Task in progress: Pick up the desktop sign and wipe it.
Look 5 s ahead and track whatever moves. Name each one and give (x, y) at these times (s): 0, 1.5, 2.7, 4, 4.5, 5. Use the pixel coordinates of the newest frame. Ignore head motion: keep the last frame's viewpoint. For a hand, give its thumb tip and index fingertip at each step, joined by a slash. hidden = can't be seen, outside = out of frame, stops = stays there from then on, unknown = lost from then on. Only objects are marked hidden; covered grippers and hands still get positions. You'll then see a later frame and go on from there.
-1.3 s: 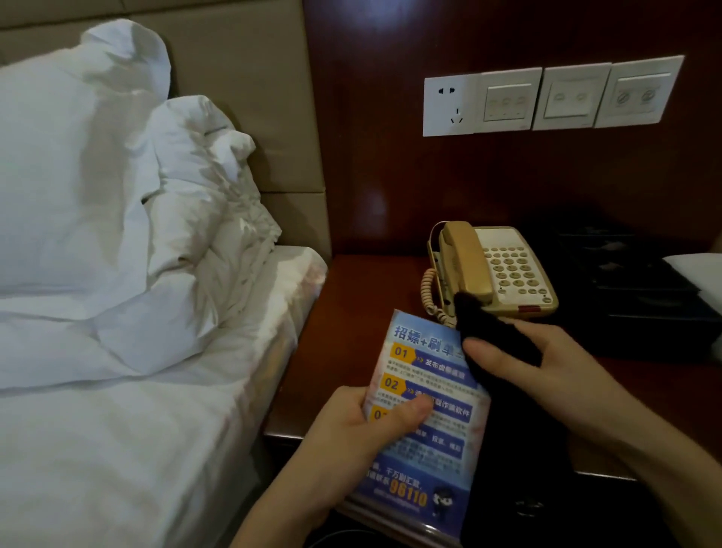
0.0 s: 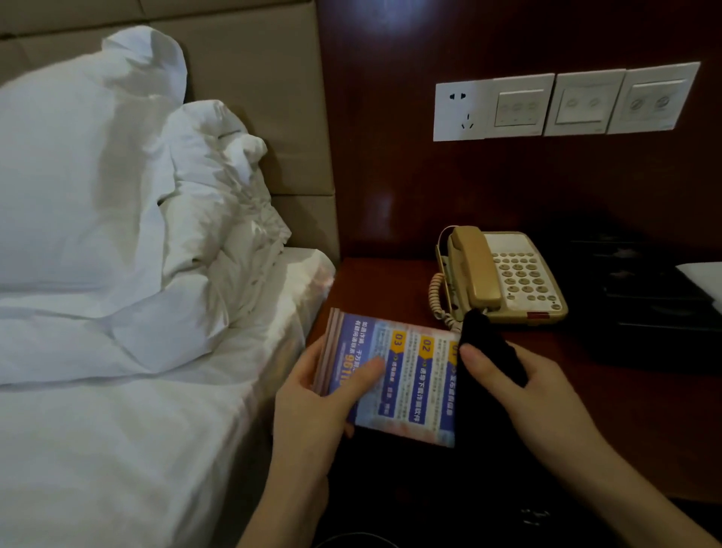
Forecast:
acrylic desktop sign with printed flyer: (400, 381) (388, 364) (429, 426) (417, 421) (395, 402) (419, 426)
black wiping cloth: (487, 407) (470, 412) (474, 436) (461, 434) (451, 447) (468, 439)
left hand: (384, 367)/(353, 341) (428, 367)/(395, 342) (425, 364)/(431, 362) (403, 351)/(415, 349) (375, 343)/(384, 343) (400, 355)/(413, 357)
right hand: (464, 348)/(452, 352) (477, 339)/(452, 351) (469, 338)/(455, 336) (454, 346)/(431, 344) (427, 381)/(407, 385) (446, 359)/(428, 362)

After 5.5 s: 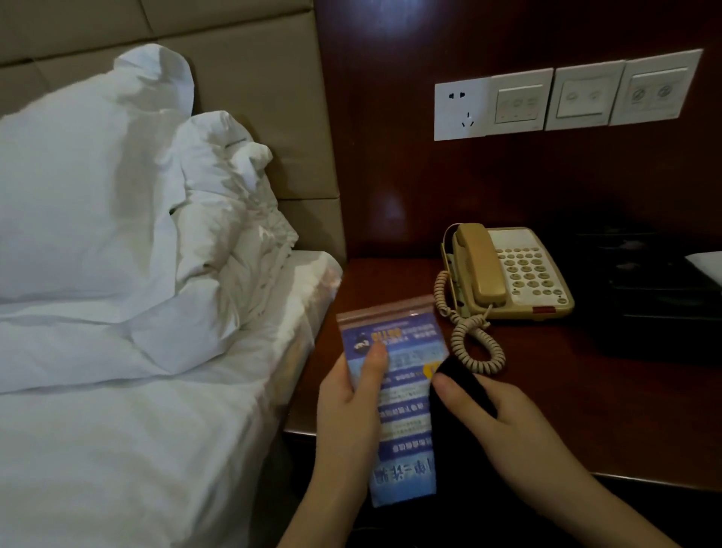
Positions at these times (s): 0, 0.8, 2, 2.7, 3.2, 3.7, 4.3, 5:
acrylic desktop sign with printed flyer: (406, 399) (395, 370) (412, 359) (424, 395) (418, 418) (423, 434) (432, 476) (443, 494)
black wiping cloth: (463, 441) (484, 418) (510, 419) (491, 430) (481, 425) (508, 428) (525, 458) (510, 464)
left hand: (382, 341)/(394, 345) (376, 349)/(393, 357) (415, 345)/(360, 321) (352, 346)/(396, 384) (401, 342)/(409, 408) (406, 356)/(431, 396) (445, 383)/(424, 450) (437, 376)/(431, 453)
right hand: (436, 377)/(418, 388) (469, 356)/(454, 362) (475, 359)/(457, 363) (466, 370)/(458, 412) (462, 335)/(452, 356) (464, 370)/(472, 348) (457, 389)/(438, 383) (440, 427)/(442, 389)

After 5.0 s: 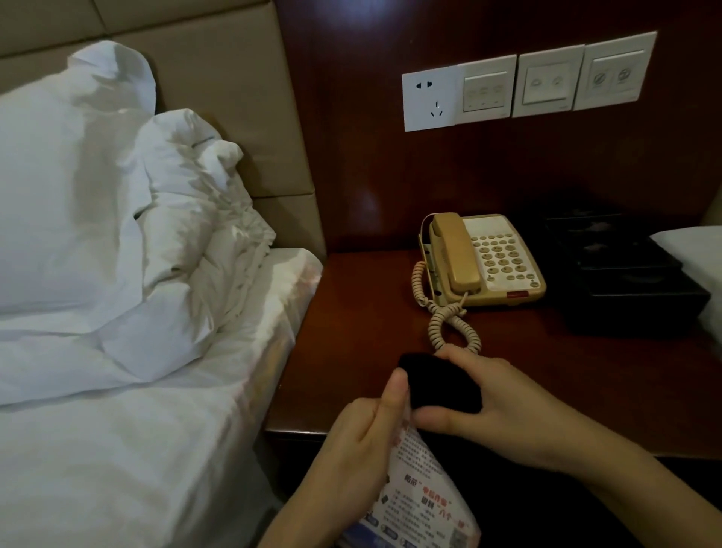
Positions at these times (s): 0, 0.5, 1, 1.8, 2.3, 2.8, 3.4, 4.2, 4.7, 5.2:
acrylic desktop sign with printed flyer: (417, 480) (420, 455) (461, 428) (415, 374) (428, 364) (424, 365) (422, 362) (411, 376) (404, 383) (401, 384)
black wiping cloth: (479, 446) (486, 438) (495, 399) (455, 391) (471, 380) (468, 370) (460, 362) (430, 385) (421, 370) (418, 368)
left hand: (407, 366)/(408, 441) (399, 358)/(412, 431) (450, 405)/(458, 403) (389, 353)/(412, 348) (403, 351)/(421, 341) (404, 355)/(423, 350) (389, 342)/(418, 338) (380, 345)/(400, 338) (370, 349)/(400, 365) (368, 346)/(407, 352)
right hand: (411, 415)/(415, 378) (427, 414)/(429, 352) (472, 303)/(483, 363) (436, 339)/(433, 328) (452, 319)/(453, 310) (430, 358)/(431, 320) (416, 391)/(455, 291) (413, 368)/(397, 348) (400, 364)/(388, 329) (402, 364)/(384, 311)

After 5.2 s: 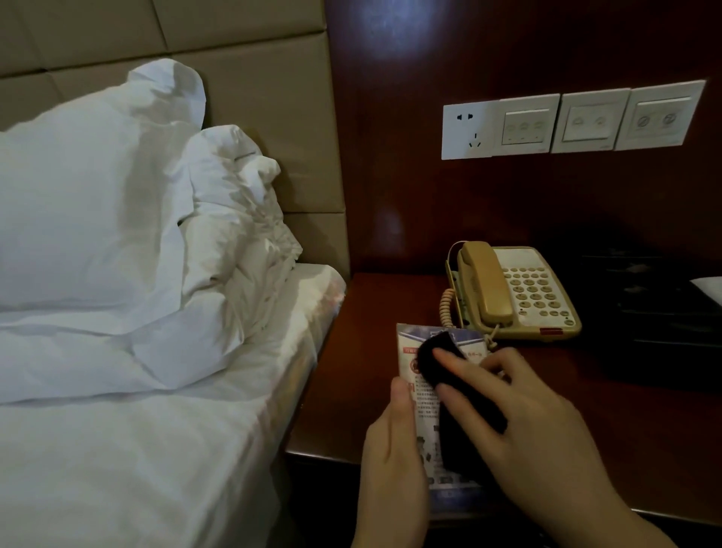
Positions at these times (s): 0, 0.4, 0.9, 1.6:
acrylic desktop sign with printed flyer: (438, 418) (435, 413) (421, 416) (441, 411)
black wiping cloth: (463, 404) (467, 399) (453, 412) (488, 391)
left hand: (405, 375)/(444, 385) (407, 373)/(443, 378) (398, 371)/(434, 378) (448, 388)/(461, 377)
right hand: (447, 399)/(426, 340) (447, 388)/(435, 336) (429, 418)/(416, 370) (458, 392)/(460, 346)

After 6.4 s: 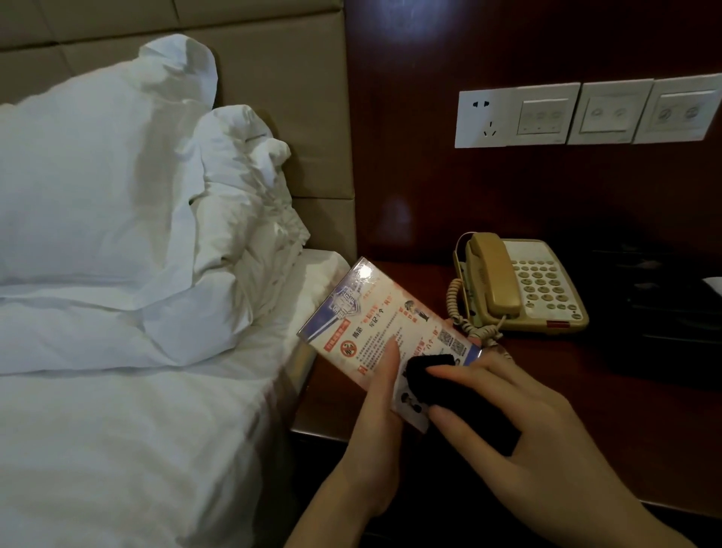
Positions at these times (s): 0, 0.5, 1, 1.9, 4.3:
acrylic desktop sign with printed flyer: hidden hidden hidden (426, 375) (433, 402)
black wiping cloth: hidden hidden hidden (438, 424) (491, 396)

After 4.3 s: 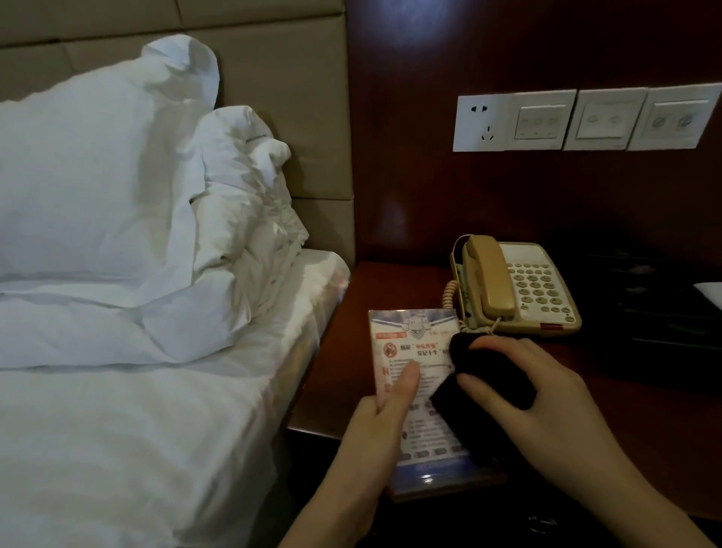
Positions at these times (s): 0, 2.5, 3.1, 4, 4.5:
acrylic desktop sign with printed flyer: (426, 401) (424, 436) (421, 447) (428, 448) (427, 473)
black wiping cloth: (483, 395) (423, 402) (427, 408) (438, 408) (435, 418)
left hand: (419, 364)/(442, 386) (399, 356)/(424, 355) (387, 350)/(418, 360) (396, 347)/(437, 367) (403, 360)/(420, 363)
right hand: (462, 386)/(464, 351) (411, 399)/(398, 350) (410, 402)/(399, 351) (419, 395)/(409, 346) (415, 391)/(396, 339)

